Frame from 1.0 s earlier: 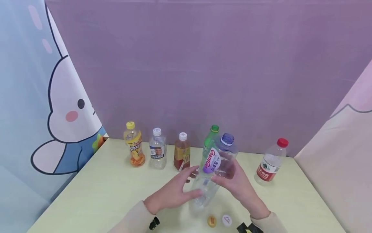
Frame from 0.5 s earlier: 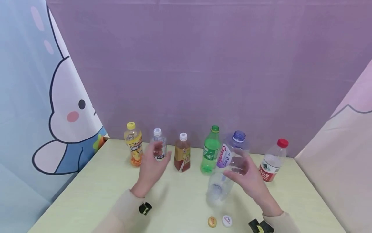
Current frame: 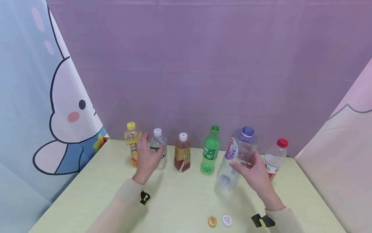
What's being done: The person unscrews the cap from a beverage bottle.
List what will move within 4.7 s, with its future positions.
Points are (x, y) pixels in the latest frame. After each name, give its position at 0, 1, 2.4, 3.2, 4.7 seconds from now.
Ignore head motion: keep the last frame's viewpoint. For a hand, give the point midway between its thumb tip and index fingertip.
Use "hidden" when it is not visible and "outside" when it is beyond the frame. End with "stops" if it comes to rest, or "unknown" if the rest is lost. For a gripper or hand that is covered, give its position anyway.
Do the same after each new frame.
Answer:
tall clear bottle with purple label: (237, 161) (237, 152) stops
small clear bottle with portrait label: (158, 151) (158, 151) (157, 155) (166, 161) (185, 173)
white water bottle cap: (158, 132) (157, 132) (158, 138) (173, 144) (203, 163)
left hand: (155, 139) (157, 141) (157, 148) (168, 154) (192, 170)
right hand: (236, 153) (239, 147) (245, 156) (231, 160) (215, 163)

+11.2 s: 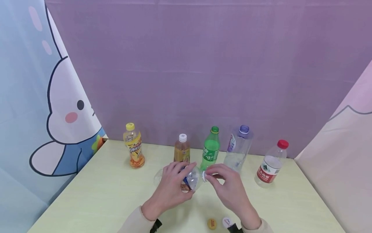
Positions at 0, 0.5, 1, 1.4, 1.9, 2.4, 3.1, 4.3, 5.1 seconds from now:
small clear bottle with portrait label: (180, 178) (180, 178) (180, 178) (180, 177) (180, 177) (179, 177) (179, 177) (178, 174) (165, 163)
white water bottle cap: (206, 176) (206, 175) (205, 175) (205, 174) (205, 174) (205, 174) (205, 175) (212, 174) (229, 193)
left hand: (195, 179) (194, 178) (195, 178) (194, 178) (194, 178) (193, 177) (193, 178) (189, 172) (169, 159)
right hand: (204, 175) (204, 175) (204, 173) (204, 175) (204, 174) (203, 175) (204, 175) (210, 177) (226, 195)

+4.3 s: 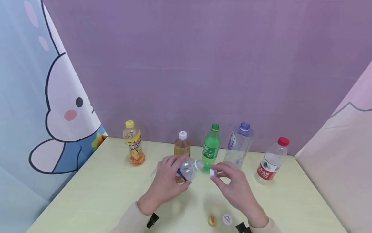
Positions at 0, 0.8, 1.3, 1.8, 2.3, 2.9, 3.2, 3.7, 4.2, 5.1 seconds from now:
small clear bottle with portrait label: (178, 172) (165, 161) (160, 155) (157, 152) stops
white water bottle cap: (213, 172) (229, 191) (238, 205) (241, 215) (242, 218) stops
left hand: (189, 170) (169, 157) (162, 149) (157, 144) (156, 143) (155, 142) (155, 141) (159, 139) (173, 145) (179, 149)
right hand: (210, 174) (226, 193) (234, 207) (235, 217) (236, 221) (237, 222) (238, 223) (237, 223) (235, 216) (223, 188)

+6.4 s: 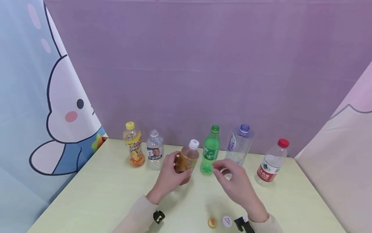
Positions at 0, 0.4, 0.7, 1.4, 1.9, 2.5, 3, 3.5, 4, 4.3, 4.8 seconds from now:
tea bottle with amber label: (186, 161) (187, 166) (191, 168) (192, 171) stops
white tea bottle cap: (194, 144) (201, 153) (207, 157) (214, 168) stops
left hand: (185, 161) (187, 166) (190, 169) (192, 173) stops
right hand: (212, 169) (215, 165) (217, 162) (216, 166) (214, 168) (214, 170) (213, 171) (212, 167) stops

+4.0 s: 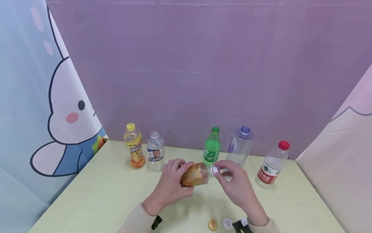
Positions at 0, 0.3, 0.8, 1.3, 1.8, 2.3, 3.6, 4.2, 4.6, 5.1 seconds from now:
tea bottle with amber label: (193, 175) (193, 176) (194, 175) (194, 175) (194, 175) (193, 175) (193, 175) (192, 174) (187, 169) (180, 165)
white tea bottle cap: (214, 171) (215, 172) (215, 171) (215, 172) (215, 171) (215, 170) (215, 171) (218, 169) (220, 170) (208, 188)
left hand: (193, 176) (193, 177) (193, 176) (194, 177) (194, 176) (193, 176) (193, 176) (191, 175) (186, 171) (180, 165)
right hand: (213, 170) (214, 170) (214, 169) (214, 170) (214, 171) (215, 169) (214, 172) (216, 170) (217, 171) (205, 189)

